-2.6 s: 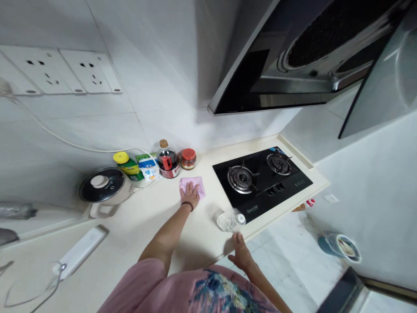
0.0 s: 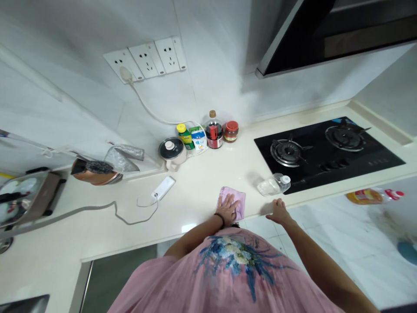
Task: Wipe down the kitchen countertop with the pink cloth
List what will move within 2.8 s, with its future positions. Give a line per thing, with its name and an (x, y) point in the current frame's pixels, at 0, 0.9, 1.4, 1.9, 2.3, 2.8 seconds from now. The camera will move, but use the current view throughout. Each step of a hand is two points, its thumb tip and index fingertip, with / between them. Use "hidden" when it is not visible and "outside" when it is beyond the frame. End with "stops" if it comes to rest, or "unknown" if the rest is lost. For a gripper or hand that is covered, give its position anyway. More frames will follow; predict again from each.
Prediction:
pink cloth: (233, 201) (201, 194) (229, 182) (198, 192) stops
clear plastic bottle: (273, 185) (273, 185) (273, 185) (257, 187) (246, 189) (267, 185)
left hand: (236, 215)/(238, 201) (208, 205)/(204, 193) (232, 193)/(232, 182) (205, 200)/(201, 190) stops

